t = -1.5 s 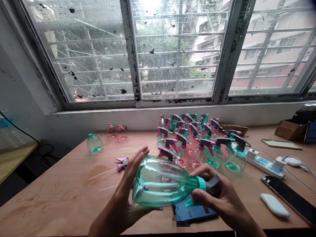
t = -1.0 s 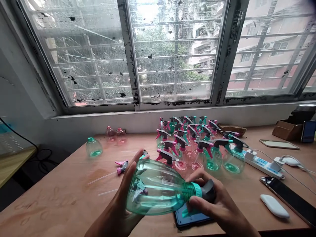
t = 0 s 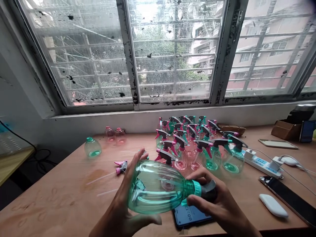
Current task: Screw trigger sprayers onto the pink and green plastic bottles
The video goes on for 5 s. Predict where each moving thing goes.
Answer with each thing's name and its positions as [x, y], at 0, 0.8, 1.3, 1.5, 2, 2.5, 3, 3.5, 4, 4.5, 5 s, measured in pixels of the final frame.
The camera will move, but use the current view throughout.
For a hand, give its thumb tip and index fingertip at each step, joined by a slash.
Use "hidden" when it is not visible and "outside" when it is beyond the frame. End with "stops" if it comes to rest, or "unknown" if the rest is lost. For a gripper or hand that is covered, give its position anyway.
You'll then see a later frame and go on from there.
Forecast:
green plastic bottle: [157, 188] [158, 185] [161, 179] [162, 178] [164, 178] [163, 177] [165, 173] stops
black and teal trigger sprayer: [207, 190] [207, 188] [210, 187] [209, 184] [210, 181] [209, 182] [208, 181] stops
left hand: [160, 219]/[138, 156] [162, 217]/[140, 156] [163, 208]/[143, 155] [150, 188]/[138, 156] [155, 192]/[139, 155] [161, 196]/[141, 153] [167, 195]/[149, 150] [166, 192]/[149, 151] [165, 194]/[145, 151] [163, 196]/[143, 152] [160, 191]/[144, 153]
right hand: [185, 195]/[188, 184] [185, 192]/[187, 182] [186, 190]/[189, 182] [189, 189]/[190, 180] [191, 182]/[192, 177] [188, 185]/[191, 179] [187, 181]/[191, 175] [187, 183]/[191, 176] [188, 184]/[191, 177] [187, 182]/[189, 179] [190, 181]/[191, 179]

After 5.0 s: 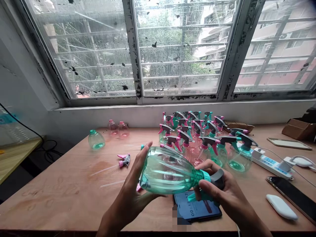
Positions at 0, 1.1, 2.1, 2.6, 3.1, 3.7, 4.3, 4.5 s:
black and teal trigger sprayer: [216, 179] [217, 185] [213, 184] [215, 183] [219, 183] [218, 188] [219, 184] [216, 183]
left hand: [163, 188]/[147, 148] [162, 185]/[149, 148] [166, 198]/[147, 148] [167, 199]/[148, 148] [167, 196]/[146, 148] [169, 204]/[148, 149] [159, 184]/[145, 149] [168, 196]/[148, 147]
right hand: [197, 180]/[196, 177] [195, 188]/[195, 180] [194, 187]/[194, 180] [191, 187]/[194, 180] [197, 187]/[198, 180] [194, 192]/[195, 183] [198, 187]/[197, 179] [196, 187]/[195, 179]

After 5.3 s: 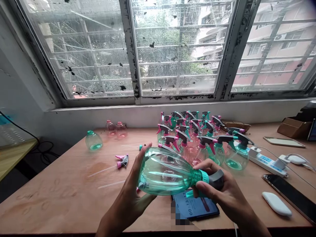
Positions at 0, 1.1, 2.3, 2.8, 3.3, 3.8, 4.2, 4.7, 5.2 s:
black and teal trigger sprayer: [215, 179] [214, 183] [212, 180] [212, 181] [212, 178] [212, 180] [213, 179] [208, 180] [211, 179]
left hand: [159, 185]/[141, 148] [166, 199]/[146, 148] [155, 180]/[142, 151] [160, 189]/[139, 151] [163, 194]/[141, 150] [170, 203]/[146, 148] [165, 194]/[147, 149] [166, 199]/[146, 147] [165, 203]/[145, 147]
right hand: [195, 181]/[194, 175] [192, 188]/[193, 180] [192, 185]/[193, 176] [192, 185]/[193, 177] [192, 182]/[194, 176] [191, 182]/[193, 176] [192, 179]/[194, 174] [188, 182]/[191, 175] [190, 180]/[193, 172]

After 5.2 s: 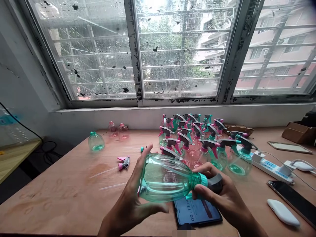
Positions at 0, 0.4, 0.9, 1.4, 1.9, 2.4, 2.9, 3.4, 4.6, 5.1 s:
black and teal trigger sprayer: [214, 183] [208, 184] [214, 186] [217, 187] [219, 189] [217, 187] [216, 186] [217, 186] [213, 185] [214, 183]
left hand: [167, 207]/[148, 150] [164, 207]/[145, 149] [167, 207]/[148, 150] [161, 197]/[145, 154] [152, 187]/[139, 157] [160, 196]/[140, 153] [164, 203]/[147, 152] [165, 203]/[148, 151] [167, 210]/[146, 151] [163, 201]/[143, 150]
right hand: [193, 184]/[195, 176] [188, 186]/[189, 180] [191, 190]/[194, 181] [195, 192]/[195, 183] [197, 193]/[196, 184] [197, 190]/[195, 182] [195, 189]/[196, 182] [193, 189]/[195, 181] [192, 188]/[191, 181] [193, 186]/[193, 178]

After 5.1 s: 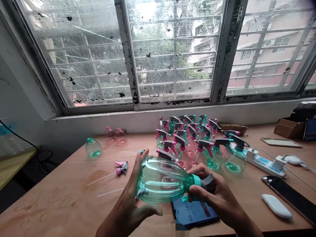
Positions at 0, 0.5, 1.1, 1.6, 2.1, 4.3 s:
green plastic bottle: [163, 180] [163, 178] [167, 171] [156, 183] [175, 177] [187, 176]
black and teal trigger sprayer: [207, 182] [206, 184] [208, 180] [201, 199] [217, 179] [194, 157]
pink plastic bottle: [120, 137] [120, 137] [120, 137] [120, 137] [120, 137] [116, 144]
black and pink trigger sprayer: [140, 193] [140, 193] [140, 193] hidden hidden [135, 205]
left hand: [160, 204]/[139, 154] [163, 206]/[141, 154] [153, 184]/[148, 157] [141, 191]/[142, 154] [165, 193]/[162, 161] [125, 140]/[123, 136]
right hand: [187, 186]/[188, 178] [187, 187]/[187, 181] [186, 182]/[188, 182] [180, 208]/[182, 188] [196, 176]/[200, 178] [131, 211]/[126, 203]

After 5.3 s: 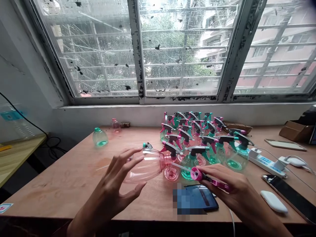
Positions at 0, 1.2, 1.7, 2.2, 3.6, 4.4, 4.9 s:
pink plastic bottle: [145, 166] [178, 179] [177, 170] [172, 166] [173, 174] [172, 177] [177, 180]
black and pink trigger sprayer: [210, 178] [251, 195] [245, 203] [232, 187] [234, 179] [233, 177] [239, 177]
left hand: [139, 176]/[146, 159] [179, 211]/[153, 148] [182, 204]/[164, 147] [180, 194]/[153, 141] [176, 201]/[154, 145] [168, 194]/[150, 151] [170, 211]/[150, 152]
right hand: [203, 180]/[194, 171] [208, 195]/[213, 177] [202, 189]/[207, 178] [196, 181]/[201, 172] [203, 179]/[202, 173] [205, 182]/[201, 175] [209, 179]/[205, 171]

